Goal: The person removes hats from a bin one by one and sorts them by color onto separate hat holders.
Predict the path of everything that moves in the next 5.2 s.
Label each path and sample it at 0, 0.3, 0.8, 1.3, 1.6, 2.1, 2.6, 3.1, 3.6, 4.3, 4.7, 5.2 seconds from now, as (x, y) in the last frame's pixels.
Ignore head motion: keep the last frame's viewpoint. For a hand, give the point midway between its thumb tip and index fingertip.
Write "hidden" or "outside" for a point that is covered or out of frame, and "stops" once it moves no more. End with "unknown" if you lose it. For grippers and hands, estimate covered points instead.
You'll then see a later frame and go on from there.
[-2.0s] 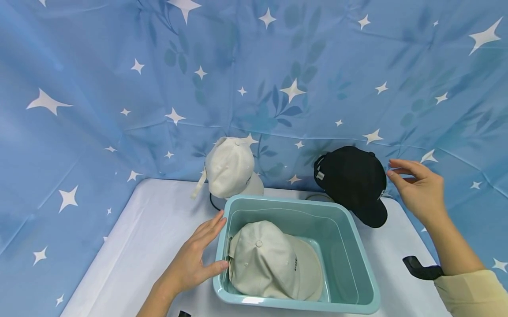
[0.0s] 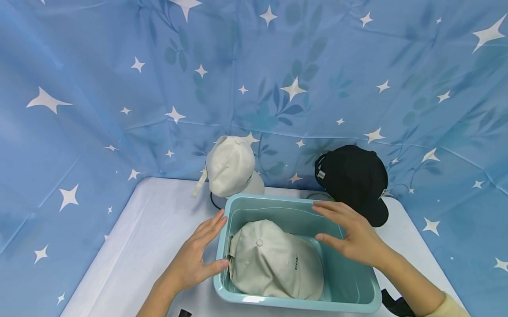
white baseball cap: (272, 260) (272, 260) (272, 260) (272, 260) (272, 260) (272, 260) (270, 260) (270, 261) (275, 260) (285, 254) (289, 252) (294, 248)
right hand: (320, 224) (309, 231) (295, 244) (285, 252) (283, 255) (282, 258) (282, 256) (286, 255) (293, 250) (304, 239) (311, 237) (314, 230)

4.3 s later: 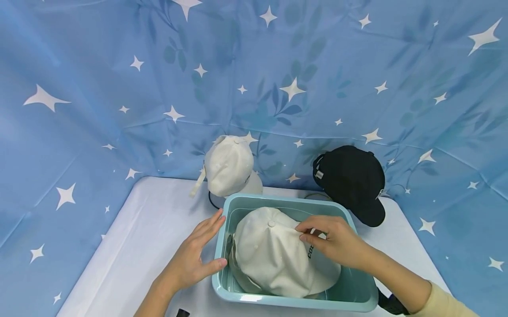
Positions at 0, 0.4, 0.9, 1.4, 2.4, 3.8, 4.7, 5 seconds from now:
white baseball cap: (283, 254) (288, 252) (292, 248) (295, 241) (295, 202) (277, 154) (251, 141) (244, 147)
right hand: (302, 238) (309, 236) (312, 229) (316, 220) (324, 185) (309, 134) (278, 119) (270, 126)

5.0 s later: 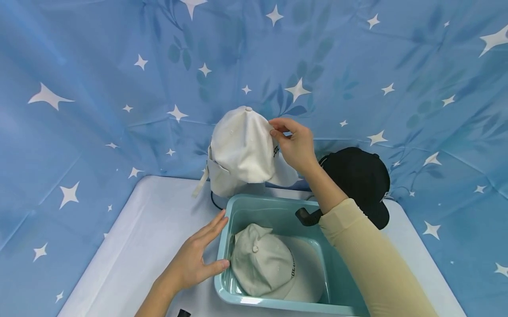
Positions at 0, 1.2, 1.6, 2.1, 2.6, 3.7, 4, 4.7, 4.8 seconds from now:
white baseball cap: (248, 148) (237, 161) (235, 164) stops
right hand: (274, 127) (257, 143) (255, 148) (256, 150) (264, 147) (285, 149) (290, 158) (300, 182) (302, 185)

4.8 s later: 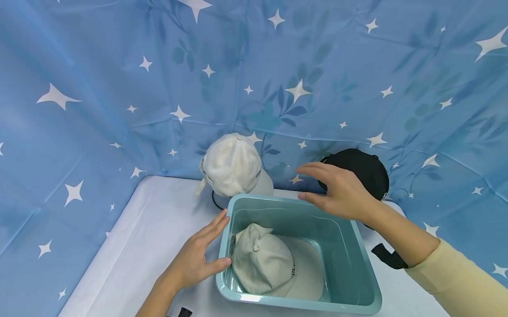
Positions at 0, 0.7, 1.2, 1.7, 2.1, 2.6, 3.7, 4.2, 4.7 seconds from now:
right hand: (302, 185) (312, 213) (308, 226) (299, 239) (293, 245) (287, 250) (283, 259) (284, 256) (289, 249)

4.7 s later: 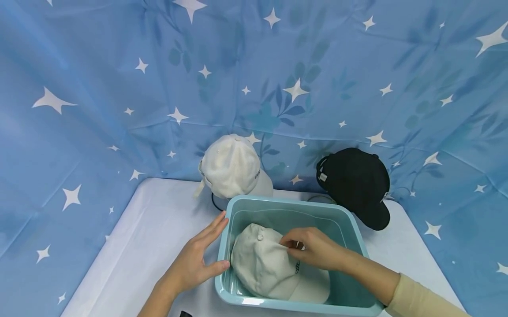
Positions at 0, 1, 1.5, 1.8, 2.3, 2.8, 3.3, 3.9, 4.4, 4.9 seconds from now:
white baseball cap: (274, 263) (280, 262) (286, 258) (290, 253) (294, 245) (295, 225) (292, 205) (281, 184) (272, 170) (266, 159)
right hand: (289, 251) (297, 248) (309, 239) (316, 233) (321, 221) (325, 204) (323, 186) (313, 164) (307, 150) (296, 135)

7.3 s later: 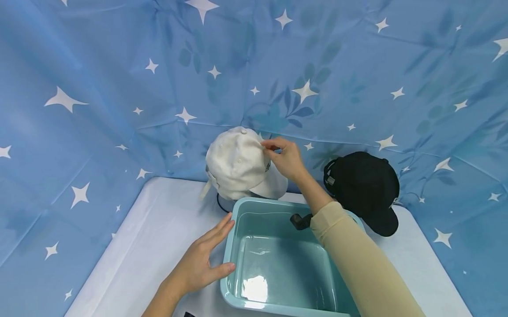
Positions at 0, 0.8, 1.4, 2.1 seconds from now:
right hand: (266, 147) (268, 158) (272, 159) (298, 147)

